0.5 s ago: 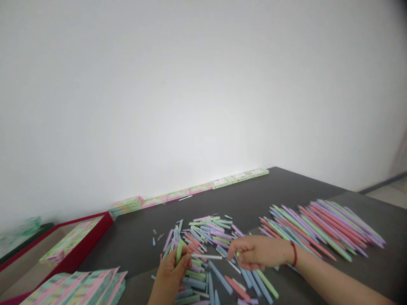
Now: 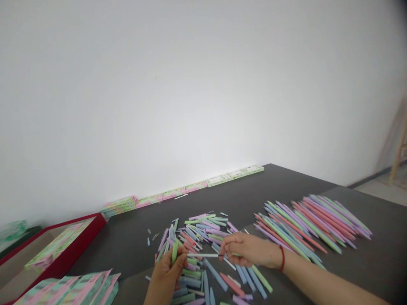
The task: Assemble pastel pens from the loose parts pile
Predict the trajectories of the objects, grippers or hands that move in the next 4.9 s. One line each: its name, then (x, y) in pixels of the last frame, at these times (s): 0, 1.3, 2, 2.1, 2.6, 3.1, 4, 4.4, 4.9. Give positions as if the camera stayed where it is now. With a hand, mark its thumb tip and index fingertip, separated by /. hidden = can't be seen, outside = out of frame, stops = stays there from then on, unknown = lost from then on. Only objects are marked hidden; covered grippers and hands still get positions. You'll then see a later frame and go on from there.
green pen barrel: (175, 252) (167, 243) (174, 250) (173, 247) (176, 251) (170, 248) (173, 252) (165, 246) (164, 244)
white pen refill: (203, 255) (191, 244) (195, 251) (195, 249) (198, 253) (193, 248) (199, 253) (191, 243) (193, 240)
green pen barrel: hidden (222, 251) (215, 260) (216, 242) (224, 224) (220, 224) (248, 262) (226, 235) (225, 228)
left hand: (185, 253)/(185, 261) (175, 246)/(177, 252) (181, 251)/(182, 254) (180, 250)/(182, 254) (182, 253)/(184, 257) (180, 248)/(181, 252) (185, 251)/(183, 256) (180, 243)/(180, 250) (180, 242)/(179, 251)
right hand: (227, 251)/(221, 259) (224, 255)/(222, 251) (219, 257)/(221, 263) (219, 243)/(222, 252) (230, 218)/(229, 221) (219, 222)/(226, 233) (258, 268)/(259, 270) (227, 232)/(232, 236) (229, 225)/(230, 228)

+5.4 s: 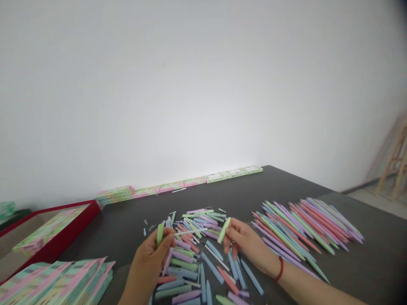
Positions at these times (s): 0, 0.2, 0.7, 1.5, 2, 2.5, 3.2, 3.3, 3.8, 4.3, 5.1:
green pen barrel: (160, 235) (152, 233) (156, 235) (181, 254) (171, 246) (169, 247) (167, 244) (165, 244) (167, 249) (168, 248) (166, 243)
white pen refill: (189, 232) (178, 229) (183, 232) (201, 253) (189, 244) (190, 249) (191, 248) (192, 246) (198, 251) (191, 248) (187, 243)
green pen barrel: (224, 230) (222, 245) (222, 253) stops
purple pen barrel: hidden hidden hidden hidden hidden hidden (222, 244) (224, 246) (229, 248) (223, 243) (208, 242)
left hand: (175, 234)/(174, 240) (167, 231)/(167, 234) (170, 234)/(168, 243) (194, 254)/(193, 253) (182, 244)/(180, 255) (182, 246)/(179, 253) (183, 245)/(178, 252) (182, 245)/(178, 253) (184, 251)/(181, 259) (184, 246)/(179, 260) (180, 241)/(179, 255)
right hand: (224, 231)/(224, 238) (227, 244)/(226, 245) (207, 229)/(201, 224) (217, 253)/(213, 251) (216, 238)/(216, 235) (228, 241)/(223, 240) (224, 246)/(222, 246) (224, 246)/(222, 246) (226, 246)/(225, 248) (222, 246)/(225, 251) (208, 249)/(207, 249)

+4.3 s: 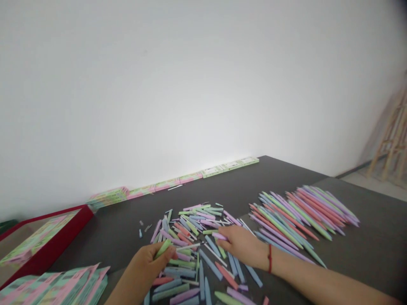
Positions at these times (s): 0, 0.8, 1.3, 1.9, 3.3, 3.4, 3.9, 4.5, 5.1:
green pen barrel: (163, 249) (161, 244) (160, 244) (159, 244) (166, 248) (166, 247) (167, 263) (181, 254) (198, 250)
white pen refill: (187, 247) (184, 241) (184, 237) (185, 233) (192, 236) (192, 234) (192, 232) (215, 263) (206, 279)
purple pen barrel: (221, 237) (205, 238) (207, 225) (213, 224) (212, 227) (212, 227) (219, 227) (245, 251) (238, 266)
right hand: (220, 240)/(223, 245) (206, 244)/(205, 244) (203, 235)/(209, 236) (208, 222)/(209, 224) (202, 226)/(203, 228) (201, 227)/(201, 228) (208, 220)/(209, 226) (233, 243)/(232, 249) (225, 261)/(223, 261)

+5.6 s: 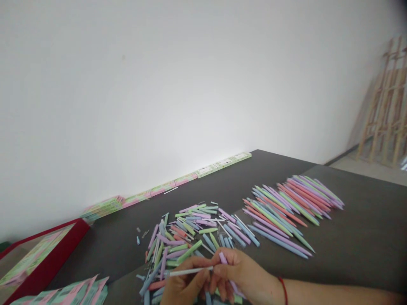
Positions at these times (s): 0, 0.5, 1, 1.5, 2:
white pen refill: (191, 271) (187, 263) (163, 252) (164, 251) (177, 256)
purple pen barrel: (228, 271) (222, 273) (215, 279) (209, 286) (213, 262)
left hand: (208, 268)/(210, 268) (203, 265)/(203, 268) (181, 248)/(183, 247) (182, 249)/(184, 250) (192, 256)/(193, 262)
right hand: (212, 271)/(211, 270) (224, 282)/(214, 278) outside (209, 297)/(208, 297) (211, 274)/(211, 272)

